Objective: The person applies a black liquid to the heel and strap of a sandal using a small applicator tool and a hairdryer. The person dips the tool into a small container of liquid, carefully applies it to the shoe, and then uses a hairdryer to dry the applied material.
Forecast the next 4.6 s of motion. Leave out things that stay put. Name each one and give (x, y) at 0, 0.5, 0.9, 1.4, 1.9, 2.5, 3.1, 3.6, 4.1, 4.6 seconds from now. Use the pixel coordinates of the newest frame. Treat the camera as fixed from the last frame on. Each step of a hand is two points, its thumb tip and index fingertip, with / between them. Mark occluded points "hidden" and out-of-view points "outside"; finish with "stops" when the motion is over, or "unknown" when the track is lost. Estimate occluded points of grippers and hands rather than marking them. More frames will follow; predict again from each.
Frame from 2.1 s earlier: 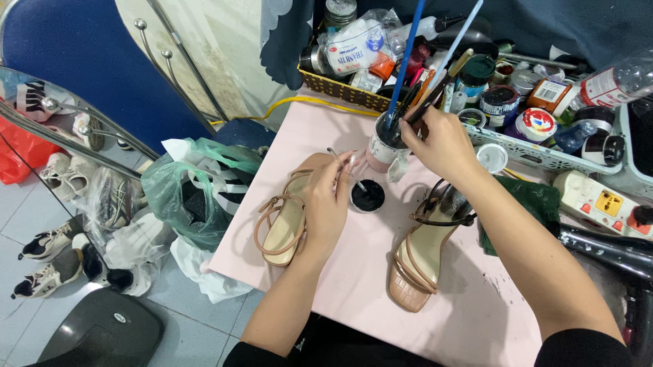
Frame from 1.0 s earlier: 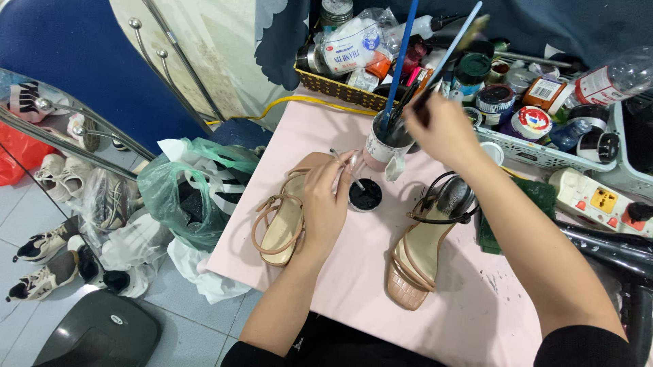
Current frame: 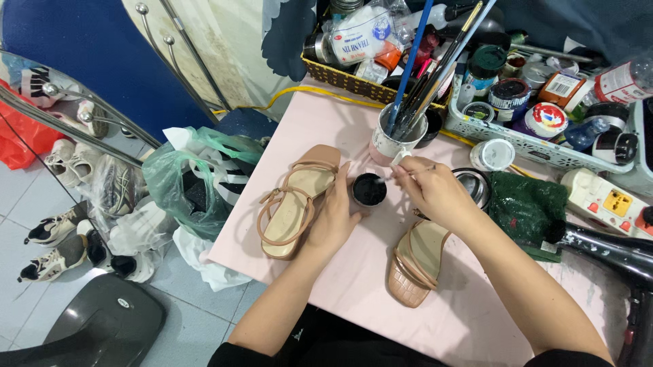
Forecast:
small open jar of black paint: (368, 191) (369, 191) (369, 191) (368, 192) (368, 192) (371, 187) (490, 209) (562, 221) (539, 218) (545, 214)
thin silver applicator brush: (405, 174) (402, 177) (404, 172) (401, 177) (406, 179) (413, 183) (576, 241) (645, 245) (609, 227) (587, 215)
left hand: (365, 215)/(344, 163) (368, 210)/(350, 163) (366, 211)/(349, 162) (373, 211)/(350, 163) (373, 211)/(349, 164) (378, 202)/(358, 162) (482, 230)/(480, 176) (540, 239)/(555, 188) (516, 234)/(529, 176) (522, 238)/(538, 166)
right hand: (395, 172)/(398, 177) (394, 173)/(397, 180) (398, 173)/(401, 177) (393, 180)/(392, 179) (395, 180)/(394, 180) (409, 185)/(407, 183) (560, 233)/(555, 234) (636, 236)/(622, 241) (600, 220)/(591, 228) (599, 207)/(589, 216)

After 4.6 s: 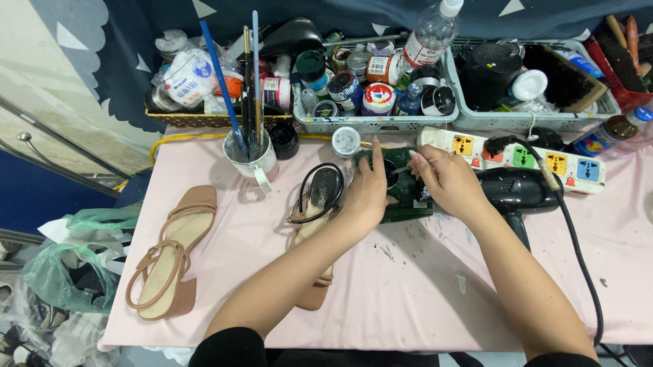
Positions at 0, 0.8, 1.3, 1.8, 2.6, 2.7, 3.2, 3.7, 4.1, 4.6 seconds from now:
small open jar of black paint: (390, 175) (376, 175) stops
thin silver applicator brush: (413, 165) (416, 166) (410, 163) (415, 177) (416, 190) (418, 188) (439, 184) (424, 193) (432, 191) (434, 192)
small white jar: (346, 142) (349, 133) (203, 159) (197, 155) stops
tan sandal with black heel and ankle strap: (313, 232) (313, 232) (313, 232) (313, 232) (321, 239) (323, 237) (329, 230) stops
left hand: (392, 201)/(372, 137) (356, 150)/(336, 130) (209, 175)/(188, 159) (268, 211)/(256, 199) (315, 228)/(311, 217) (319, 225)/(317, 218) (321, 228)/(301, 198) (306, 225)/(303, 219) (308, 231)/(305, 215) (307, 223)/(309, 203)
right hand: (416, 156)/(418, 165) (414, 159)/(412, 167) (405, 156)/(408, 162) (425, 166)/(422, 174) (415, 188)/(414, 187) (416, 189)/(414, 188) (436, 182)/(440, 183) (420, 195)/(422, 192) (432, 190)/(436, 193) (436, 189)/(439, 191)

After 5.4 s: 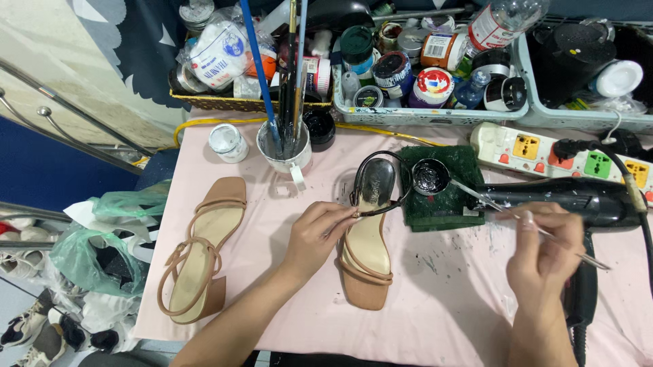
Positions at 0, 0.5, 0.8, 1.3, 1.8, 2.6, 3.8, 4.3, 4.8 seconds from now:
thin silver applicator brush: (524, 222) (463, 257) (455, 256) (458, 261) (448, 261) (464, 269) (431, 184) (431, 180) (435, 179)
left hand: (351, 222)/(353, 207) (368, 204)/(367, 192) (366, 208)/(365, 193) (376, 214)/(377, 199) (377, 215)/(377, 202) (377, 213)/(377, 200) (374, 220)/(381, 207) stops
right hand: (527, 214)/(534, 227) (464, 253)/(476, 257) (456, 251)/(467, 256) (457, 252)/(471, 259) (442, 254)/(455, 261) (463, 258)/(454, 258) (423, 185)/(436, 181) (424, 181)/(434, 177) (426, 181)/(438, 175)

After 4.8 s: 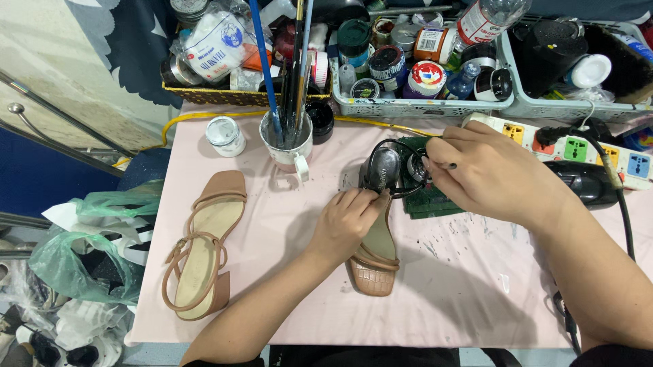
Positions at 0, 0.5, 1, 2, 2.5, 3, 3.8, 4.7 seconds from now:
thin silver applicator brush: (437, 165) (435, 169) (443, 168) (507, 180) (505, 225) (482, 246) (469, 253) (476, 239)
left hand: (373, 211)/(382, 193) (375, 211)/(384, 193) (374, 211)/(384, 193) (372, 210)/(380, 194) (370, 209)/(377, 196) (371, 209)/(376, 195) (376, 198)/(376, 187) (372, 204)/(373, 193)
right hand: (428, 167)/(440, 161) (429, 177)/(439, 166) (432, 170)/(447, 161) (508, 170)/(513, 183) (510, 215)/(517, 222) (486, 236)/(485, 244) (469, 246)/(469, 250) (506, 251)/(508, 255)

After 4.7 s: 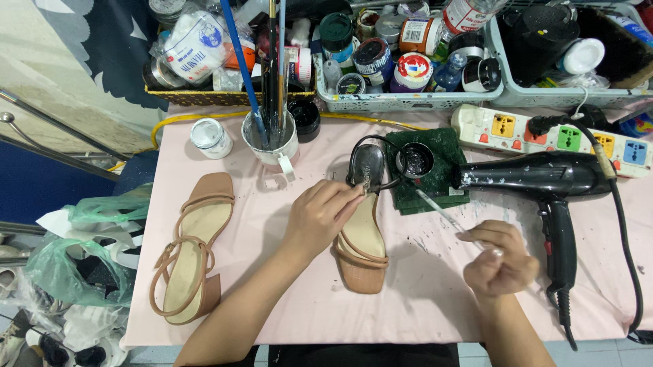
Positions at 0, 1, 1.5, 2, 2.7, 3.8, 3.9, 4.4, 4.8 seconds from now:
thin silver applicator brush: (464, 231) (408, 146) (417, 135) (421, 129) (415, 138) (416, 167) (410, 171) (404, 166) (405, 156)
left hand: (359, 200)/(359, 189) (345, 215)/(344, 209) (343, 214)/(345, 208) (344, 214)/(345, 207) (340, 219)/(347, 208) (336, 216)/(341, 211) stops
right hand: (494, 243)/(496, 247) (403, 138)/(413, 140) (412, 125)/(422, 127) (412, 126)/(421, 127) (405, 134)/(423, 133) (405, 167)/(419, 165) (401, 175)/(418, 173) (394, 163)/(407, 164) (393, 157)/(406, 156)

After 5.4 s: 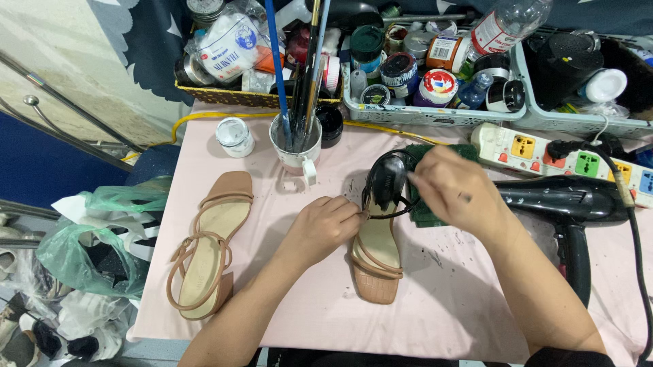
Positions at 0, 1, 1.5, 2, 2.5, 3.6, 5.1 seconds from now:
thin silver applicator brush: (428, 183) (433, 175) (447, 169) (443, 175) (439, 175) (441, 170) (456, 183)
left hand: (353, 225)/(358, 221) (353, 223)/(360, 218) (352, 225)/(359, 218) (353, 223)/(356, 220) (360, 222)/(357, 219) (362, 222)/(367, 211) (361, 225)/(367, 213)
right hand: (412, 182)/(428, 182) (427, 175)/(444, 176) (437, 169)/(452, 171) (426, 174)/(438, 172) (423, 177)/(431, 173) (435, 172)/(446, 172) (450, 184)/(458, 185)

